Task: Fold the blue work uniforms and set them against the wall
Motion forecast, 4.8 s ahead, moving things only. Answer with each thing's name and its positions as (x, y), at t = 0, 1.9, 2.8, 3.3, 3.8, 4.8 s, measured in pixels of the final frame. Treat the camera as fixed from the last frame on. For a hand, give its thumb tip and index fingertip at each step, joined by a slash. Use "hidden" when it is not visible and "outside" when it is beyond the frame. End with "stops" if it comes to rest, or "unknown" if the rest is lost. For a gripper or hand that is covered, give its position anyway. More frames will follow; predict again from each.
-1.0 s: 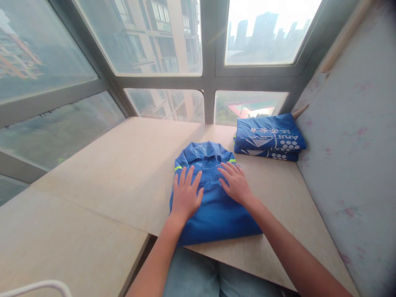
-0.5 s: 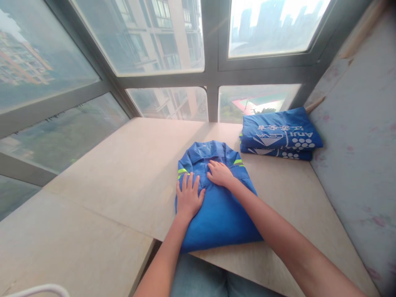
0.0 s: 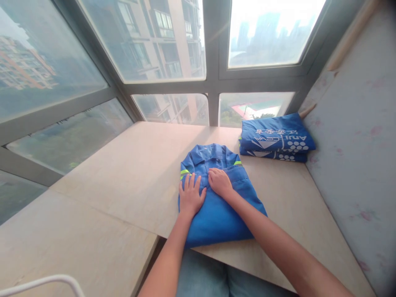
blue work jacket with neon reflective stripe: (218, 200) (208, 162) (211, 172) (221, 208) (220, 220) (275, 127)
left hand: (204, 189)/(201, 177) (183, 170)/(184, 172) (185, 179)/(187, 187) (183, 218)/(182, 230) (187, 229)/(184, 221) (245, 138)/(240, 130)

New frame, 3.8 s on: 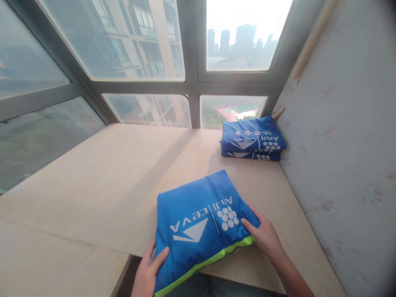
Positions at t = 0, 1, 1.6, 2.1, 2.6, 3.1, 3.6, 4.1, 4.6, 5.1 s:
blue work jacket with neon reflective stripe: (201, 229) (252, 130) stops
left hand: (164, 244)/(162, 235) (225, 141)/(220, 133) (232, 185)/(230, 174) (231, 192)/(229, 180) (229, 205)/(227, 191) (227, 221)/(226, 204) (219, 247)/(225, 225) (214, 261)/(222, 239) (191, 233)/(196, 233) (172, 181)/(173, 183)
right hand: (243, 219)/(244, 204) (277, 147)/(284, 144) (257, 176)/(260, 169) stops

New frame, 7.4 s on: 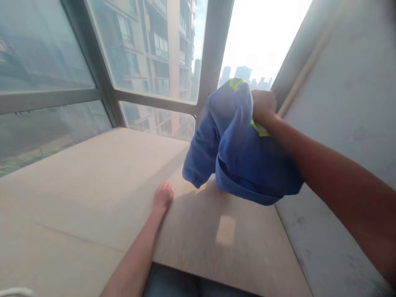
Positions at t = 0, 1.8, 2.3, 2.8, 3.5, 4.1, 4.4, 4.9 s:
blue work jacket with neon reflective stripe: hidden (189, 211) (183, 209) (176, 206) (175, 206) (177, 212) stops
left hand: (171, 189)/(174, 186) (186, 195)/(187, 199) unknown

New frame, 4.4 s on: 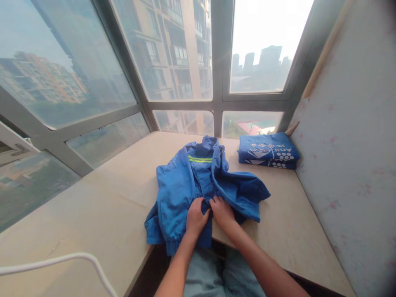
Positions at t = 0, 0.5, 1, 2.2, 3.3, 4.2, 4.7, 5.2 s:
blue work jacket with neon reflective stripe: (199, 190) (201, 192) (201, 191) (204, 191) (207, 185) (214, 191) (216, 192) (218, 194)
left hand: (207, 209)/(206, 200) (207, 204)/(210, 203) (208, 204)/(210, 206) (210, 206)/(213, 206) (210, 195)/(209, 187) (215, 203)/(217, 202) (216, 204)/(219, 203) (210, 201)/(210, 209)
right hand: (215, 207)/(210, 207) (212, 204)/(208, 203) (212, 199)/(209, 200) (214, 201)/(213, 202) (215, 190)/(210, 188) (220, 198)/(215, 196) (221, 201)/(218, 199) (242, 189)/(239, 189)

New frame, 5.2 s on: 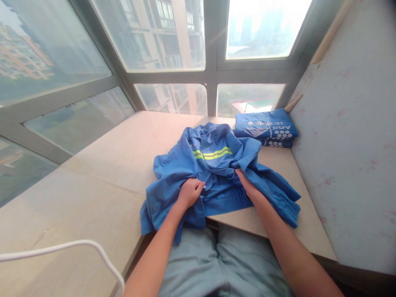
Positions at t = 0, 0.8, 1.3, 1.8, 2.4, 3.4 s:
left hand: (204, 184)/(204, 191) (206, 174)/(210, 171) (208, 175)/(211, 176) (209, 174)/(214, 175) (194, 180)/(204, 178) (211, 166)/(212, 166)
right hand: (237, 170)/(234, 169) (214, 177)/(212, 173) (214, 175)/(212, 171) (216, 175)/(213, 173) (238, 167)/(235, 164) (215, 166)/(213, 163)

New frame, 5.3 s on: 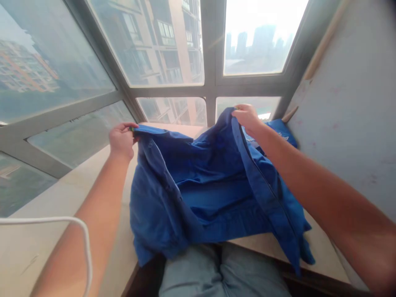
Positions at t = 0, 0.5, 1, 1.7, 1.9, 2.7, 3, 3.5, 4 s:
blue work jacket with neon reflective stripe: (210, 190) (180, 173) (152, 158) (149, 153) (144, 156) (133, 165) stops

